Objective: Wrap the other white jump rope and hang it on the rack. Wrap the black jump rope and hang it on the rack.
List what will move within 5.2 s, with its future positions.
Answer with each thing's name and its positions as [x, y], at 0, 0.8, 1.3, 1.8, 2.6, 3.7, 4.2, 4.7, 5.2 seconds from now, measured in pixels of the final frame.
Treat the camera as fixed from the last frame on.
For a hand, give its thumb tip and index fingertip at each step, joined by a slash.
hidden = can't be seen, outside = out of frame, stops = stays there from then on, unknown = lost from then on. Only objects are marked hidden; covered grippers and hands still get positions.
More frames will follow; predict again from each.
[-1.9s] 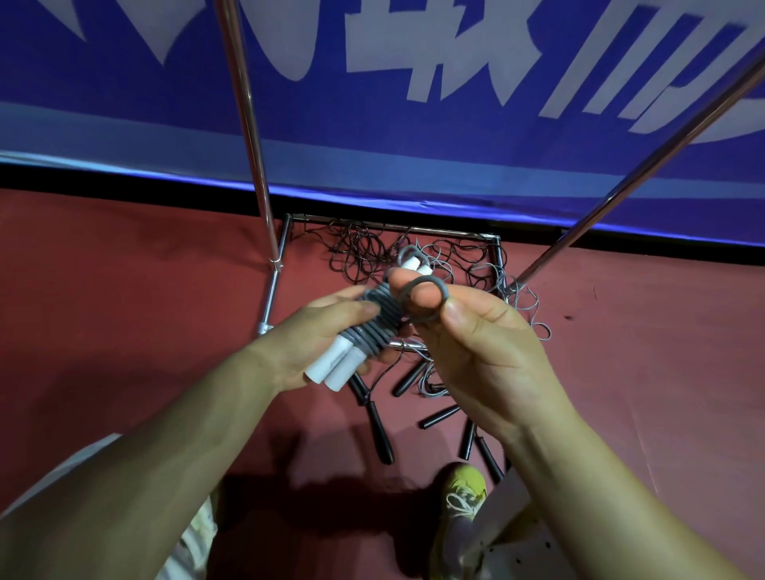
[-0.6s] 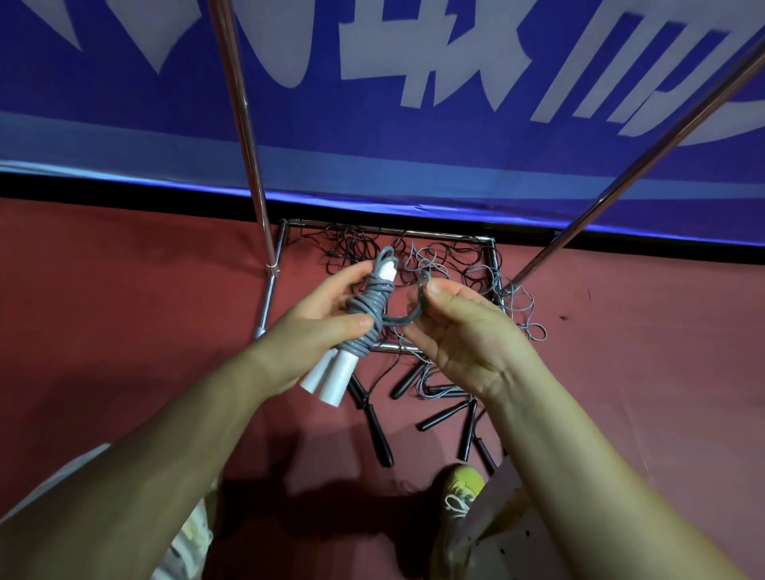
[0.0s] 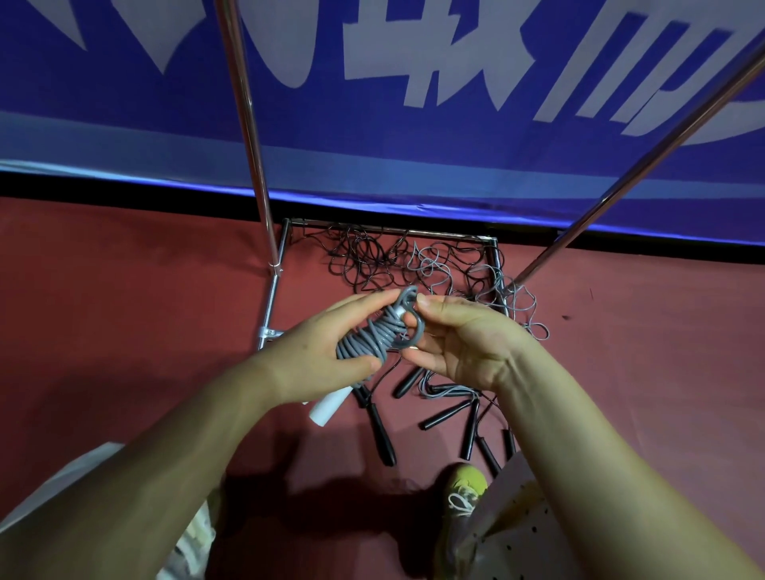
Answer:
white-handled jump rope with gray cord: [368, 342] [380, 359] [376, 347] [376, 361] [372, 361] [456, 2] hidden outside hidden
left hand: [378, 361]/[405, 291] [386, 366]/[401, 305] [378, 352]/[396, 298] [391, 372]/[411, 315] [385, 357]/[407, 312] outside unknown
right hand: [411, 303]/[404, 304] [406, 290]/[408, 295] [403, 306]/[406, 274] [416, 297]/[428, 299] [419, 294]/[422, 318] outside unknown

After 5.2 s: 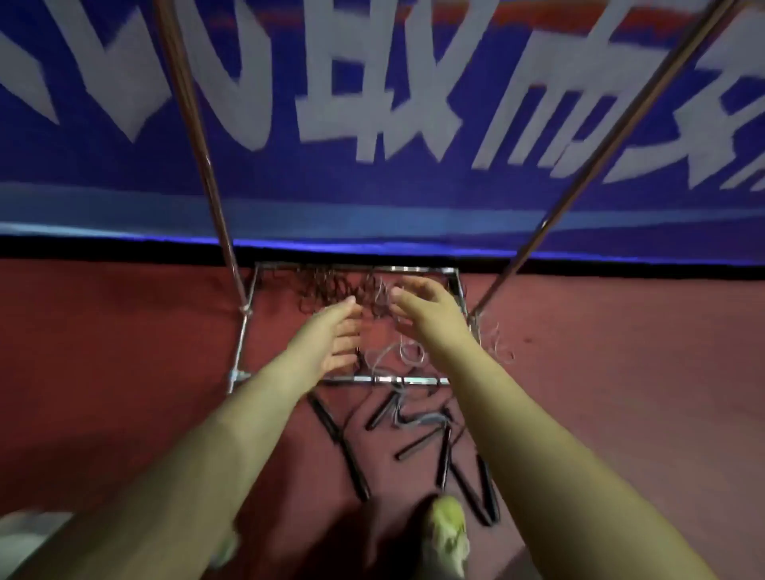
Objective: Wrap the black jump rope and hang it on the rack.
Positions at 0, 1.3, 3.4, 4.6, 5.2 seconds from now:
black jump rope: [342, 442] [344, 433] [301, 389] [319, 417] [304, 381]
left hand: [352, 298]/[368, 310] [324, 408]/[317, 414] [346, 389]/[357, 381] [369, 440]/[394, 435] [349, 345]/[355, 341]
right hand: [389, 294]/[394, 282] [367, 443]/[376, 444] [389, 349]/[389, 381] [336, 363]/[358, 373] [353, 340]/[370, 365]

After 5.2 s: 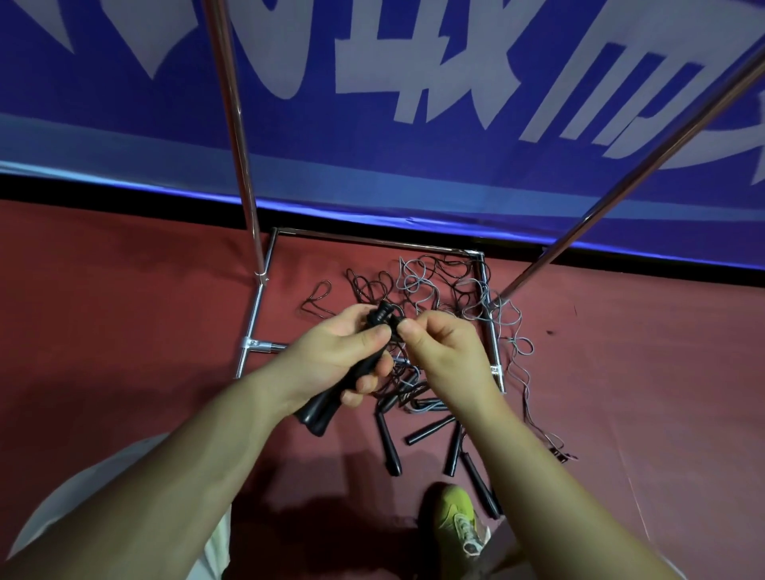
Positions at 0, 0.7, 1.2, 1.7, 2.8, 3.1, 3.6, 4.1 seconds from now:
black jump rope: [351, 366] [332, 351] [367, 384] [390, 407] [378, 336] [381, 347] [387, 344] [398, 365]
left hand: [392, 327]/[397, 322] [365, 311]/[358, 328] [397, 384]/[398, 379] [432, 389]/[428, 391] [404, 347]/[377, 357] [390, 368]/[362, 367] [386, 316]/[408, 369] [391, 349]/[390, 396]
right hand: [396, 321]/[412, 351] [377, 377]/[386, 361] [407, 354]/[422, 369] [399, 340]/[427, 353] [427, 294]/[402, 351] [395, 312]/[408, 365] [414, 295]/[404, 344] [424, 328]/[415, 400]

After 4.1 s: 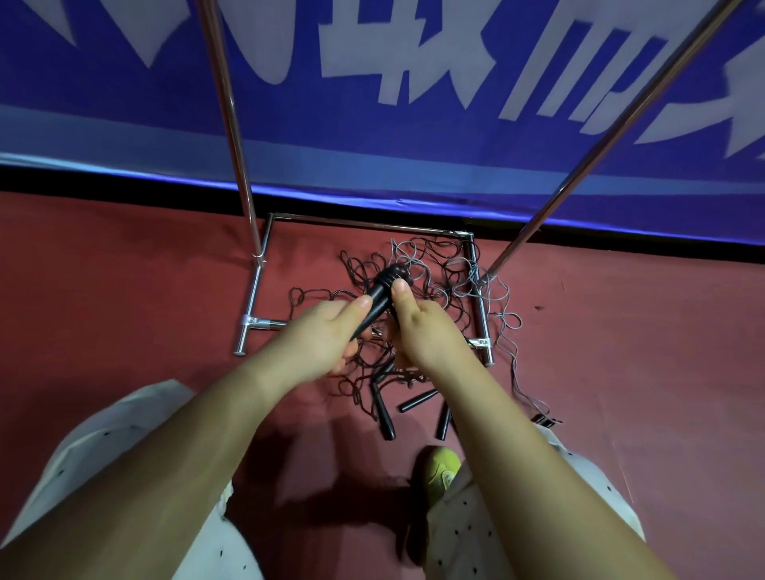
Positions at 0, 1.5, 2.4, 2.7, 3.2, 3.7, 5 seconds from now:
left hand: [367, 293]/[369, 336] [381, 302]/[382, 340] [375, 280]/[385, 325] [368, 279]/[378, 326] [387, 320]/[361, 329] [370, 263]/[403, 336] [380, 290]/[378, 317]
right hand: [397, 274]/[390, 337] [403, 271]/[398, 325] [435, 252]/[399, 311] [443, 249]/[388, 291] [387, 276]/[393, 327] [408, 274]/[388, 288] [390, 268]/[390, 307]

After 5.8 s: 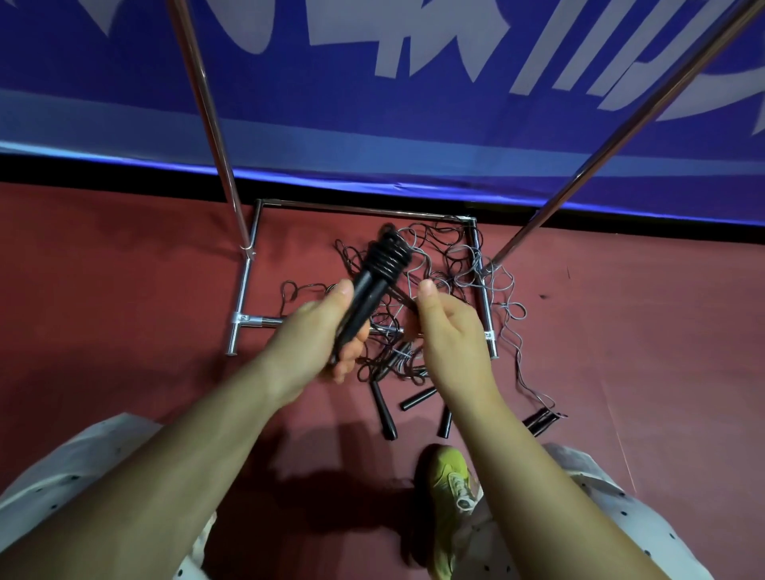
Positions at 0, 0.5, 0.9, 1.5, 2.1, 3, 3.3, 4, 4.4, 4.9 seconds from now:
black jump rope: [369, 291] [357, 292] [369, 290] [381, 314] [375, 317] [373, 318] [395, 324] [381, 310] [388, 318] [376, 316]
left hand: [347, 278]/[364, 332] [338, 285]/[351, 323] [354, 289]/[374, 269] [371, 317]/[380, 277] [366, 299]/[403, 378] [381, 352]/[354, 341] [376, 300]/[421, 392] [363, 310]/[358, 342] [368, 332]/[378, 354] [352, 296]/[371, 361]
right hand: [421, 276]/[411, 332] [397, 309]/[401, 310] [407, 280]/[385, 333] [386, 293]/[382, 355] [402, 297]/[383, 352] [385, 293]/[385, 347] [404, 312]/[390, 331] [394, 298]/[400, 354] [391, 312]/[401, 343] [391, 319]/[380, 338]

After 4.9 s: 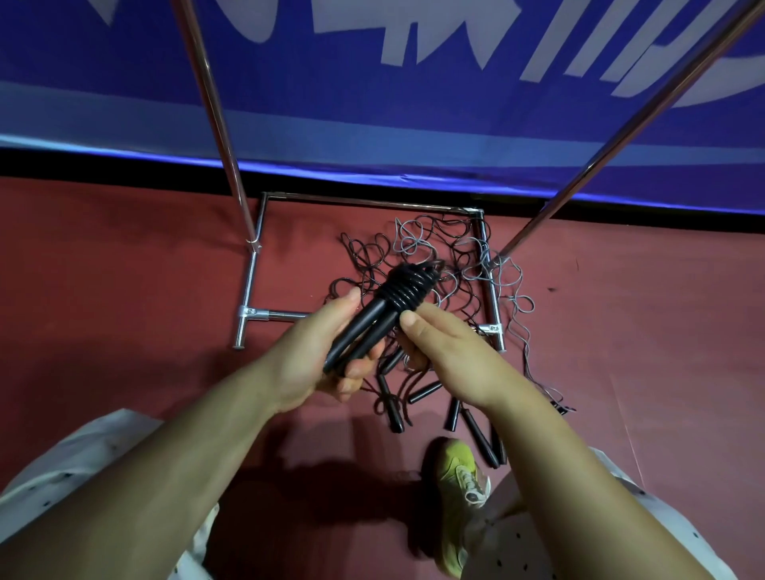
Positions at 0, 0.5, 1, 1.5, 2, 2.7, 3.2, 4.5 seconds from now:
black jump rope: [385, 310] [373, 299] [383, 314] [394, 305] [382, 297] [380, 314] [381, 309] [362, 292]
left hand: [361, 290]/[380, 356] [363, 293]/[363, 333] [390, 334]/[370, 336] [372, 293]/[389, 362] [366, 291]/[358, 336] [374, 295]/[408, 369] [377, 300]/[369, 353] [353, 278]/[363, 299]
right hand: [400, 314]/[389, 332] [412, 282]/[377, 347] [386, 299]/[388, 347] [405, 294]/[397, 335] [414, 275]/[375, 338] [398, 298]/[394, 351] [387, 301]/[389, 360] [387, 305]/[395, 333]

